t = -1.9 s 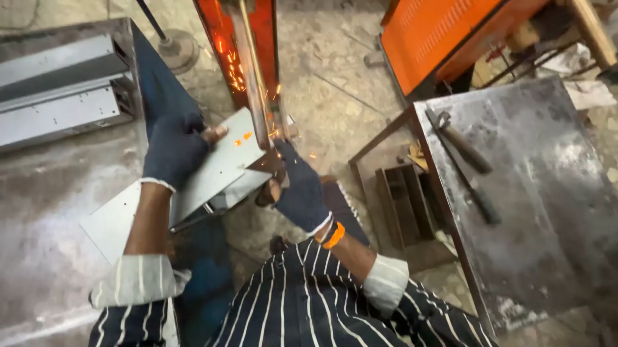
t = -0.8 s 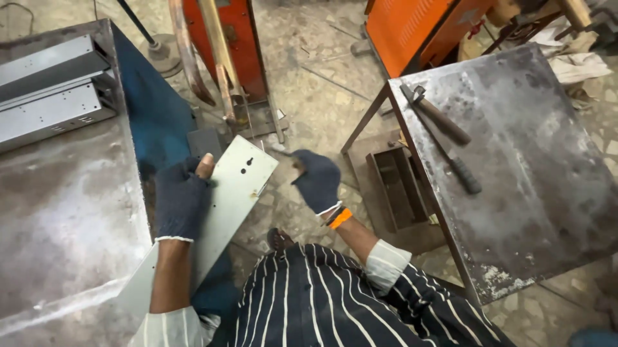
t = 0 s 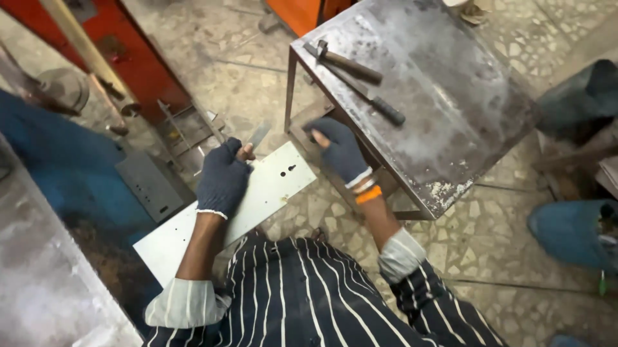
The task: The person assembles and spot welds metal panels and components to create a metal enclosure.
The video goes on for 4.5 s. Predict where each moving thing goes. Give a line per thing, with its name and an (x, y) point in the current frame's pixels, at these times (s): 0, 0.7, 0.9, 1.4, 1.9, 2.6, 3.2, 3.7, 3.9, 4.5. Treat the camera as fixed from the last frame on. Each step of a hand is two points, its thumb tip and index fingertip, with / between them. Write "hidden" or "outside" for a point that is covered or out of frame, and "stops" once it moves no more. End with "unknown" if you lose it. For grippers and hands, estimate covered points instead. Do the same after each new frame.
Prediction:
grey sheet-metal enclosure frame: (239, 212) (218, 197) (210, 198) (193, 197) (198, 187) (257, 153) (391, 91) (448, 37) (461, 29) (479, 14)
small flat metal strip: (258, 137) (243, 127) (236, 127) (220, 123) (230, 118) (294, 99) outside (305, 4) (295, 22) (308, 51)
left hand: (249, 144)/(248, 159) (234, 133)/(235, 149) (227, 134)/(229, 148) (211, 130)/(214, 143) (222, 124)/(223, 139) (276, 99)/(273, 99) (302, 6)/(293, 28) (295, 8)/(298, 21) (287, 26)/(291, 37) (300, 54)/(303, 63)
right hand: (313, 133)/(310, 129) (429, 136)/(435, 80) (419, 121)/(421, 75) (380, 82)/(369, 57) (374, 96)/(360, 85) (310, 200)/(320, 187) (382, 104)/(408, 95) (433, 40)/(455, 21) (442, 23)/(464, 11) (464, 3)/outside

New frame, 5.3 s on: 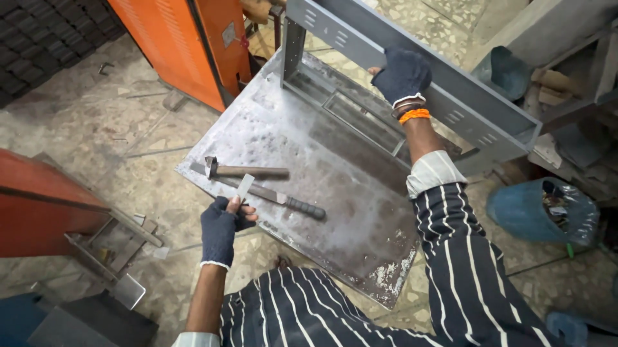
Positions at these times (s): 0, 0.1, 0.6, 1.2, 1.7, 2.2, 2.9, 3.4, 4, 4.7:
small flat metal strip: (243, 188) (242, 187) (233, 213) (132, 278) outside outside hidden hidden hidden hidden
long flat file with dark handle: (261, 192) (261, 192) (260, 195) (243, 209) (106, 268) outside outside outside outside outside
left hand: (234, 199)/(242, 203) (235, 197)/(241, 202) (218, 214)/(214, 223) (140, 267)/(139, 266) outside outside outside outside outside outside
right hand: (370, 73)/(386, 60) (370, 73)/(385, 54) (288, 208)/(295, 194) (271, 243)/(272, 241) (186, 304)/(159, 282) outside outside outside outside outside

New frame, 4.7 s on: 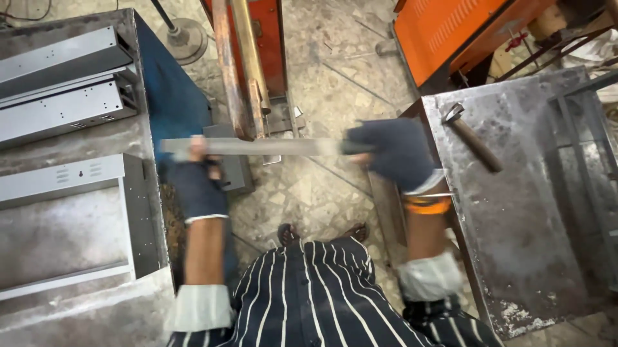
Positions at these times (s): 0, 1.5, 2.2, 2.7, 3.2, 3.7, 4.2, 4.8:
small flat metal strip: hidden hidden hidden (269, 177) (349, 164) (330, 169) (270, 199) (143, 199)
long flat file with dark handle: (275, 147) (301, 117) (197, 150) (317, 192) (438, 154) (436, 137) (449, 151) (449, 151)
left hand: (198, 141)/(198, 149) (212, 125)/(213, 129) (100, 157)/(114, 153) (280, 168)/(278, 179) (364, 169)/(365, 173) (346, 168)/(348, 172) (278, 190)/(284, 190) (149, 198)/(157, 196)
right hand: (341, 159)/(345, 144) (389, 123)/(390, 91) (288, 155)/(286, 130) (354, 227)/(363, 207) (446, 184)/(457, 185) (448, 162)/(456, 163) (407, 163)/(421, 142) (298, 210)/(297, 191)

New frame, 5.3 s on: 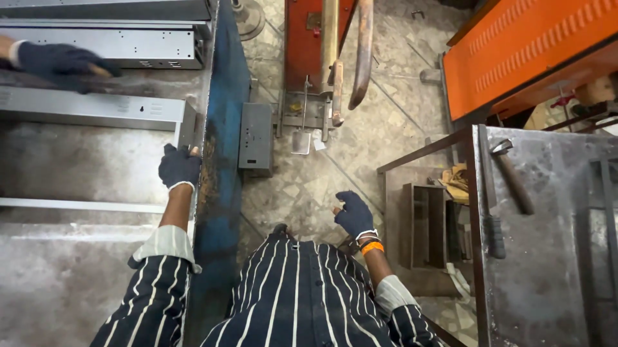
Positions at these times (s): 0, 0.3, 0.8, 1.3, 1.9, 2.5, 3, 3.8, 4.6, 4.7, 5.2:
small flat metal strip: hidden hidden hidden hidden hidden (402, 167) hidden hidden (426, 182) (431, 180) (401, 161)
left hand: (197, 150)/(189, 152) (226, 147)/(219, 146) (324, 164)/(322, 178) (391, 204)/(409, 164) (431, 203)/(466, 168) (406, 154)/(413, 156) (445, 174)/(453, 182) (416, 144)/(425, 133) (415, 136)/(468, 144) (415, 134)/(472, 141) (370, 130)/(411, 123)
right hand: (334, 211)/(338, 197) (335, 207)/(339, 194) (345, 170)/(345, 165) (385, 175)/(386, 165) (420, 181)/(429, 171) (450, 175)/(444, 169) (463, 153)/(454, 146) (447, 161)/(436, 138) (458, 124)/(473, 110) (482, 129)/(488, 118) (408, 174)/(416, 163)

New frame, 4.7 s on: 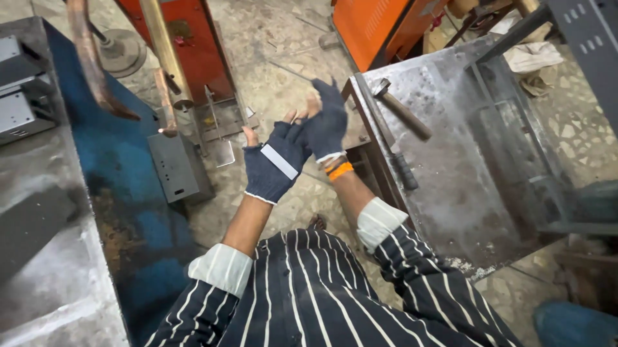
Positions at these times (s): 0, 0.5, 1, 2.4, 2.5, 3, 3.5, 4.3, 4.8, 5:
small flat metal strip: (279, 161) (251, 153) hidden hidden hidden (377, 137) (375, 114) (364, 83) (347, 66) (350, 67)
left hand: (242, 125)/(298, 110) (214, 135)/(254, 112) (211, 136)/(251, 117) (267, 133)/(296, 124) (283, 131)/(305, 123) (329, 121)/(346, 119) (377, 111)/(380, 113) (359, 62)/(372, 77) (358, 47)/(364, 67) (359, 47)/(367, 65)
right hand: (309, 95)/(313, 83) (254, 164)/(256, 151) (298, 132)/(294, 133) (314, 138)/(317, 130) (323, 135)/(326, 125) (373, 139)/(372, 131) (385, 122)/(383, 114) (383, 81)/(387, 69) (376, 72)/(377, 68) (383, 61)/(385, 61)

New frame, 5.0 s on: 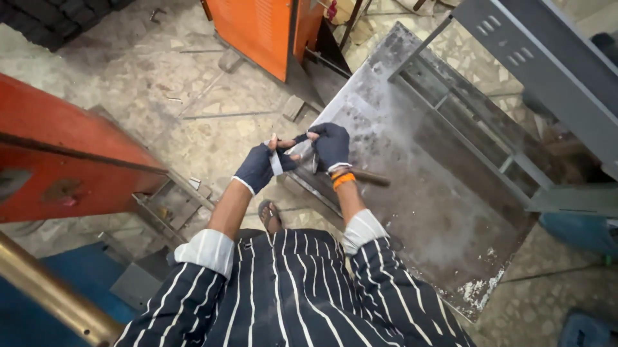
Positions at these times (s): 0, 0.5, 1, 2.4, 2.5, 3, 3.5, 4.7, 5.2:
small flat metal strip: (276, 163) (273, 141) (289, 144) (300, 134) (299, 134) (300, 130) (302, 127) stops
hammer with wooden handle: (356, 174) (344, 163) (341, 128) (297, 95) (295, 97) (301, 101) (300, 102) (298, 89) (316, 82)
left hand: (273, 137)/(293, 146) (268, 116)/(285, 123) (274, 130)/(284, 131) (282, 138)/(288, 119) (281, 137)/(286, 119) (284, 142)/(287, 123) (287, 136)/(290, 121) (290, 128)/(286, 118) (290, 130)/(287, 120)
right hand: (308, 134)/(310, 131) (325, 156)/(337, 148) (334, 121)/(335, 134) (297, 104)/(296, 88) (297, 105)/(296, 90) (301, 106)/(296, 95) (300, 108)/(296, 93) (298, 97)/(292, 80) (299, 93)/(293, 80)

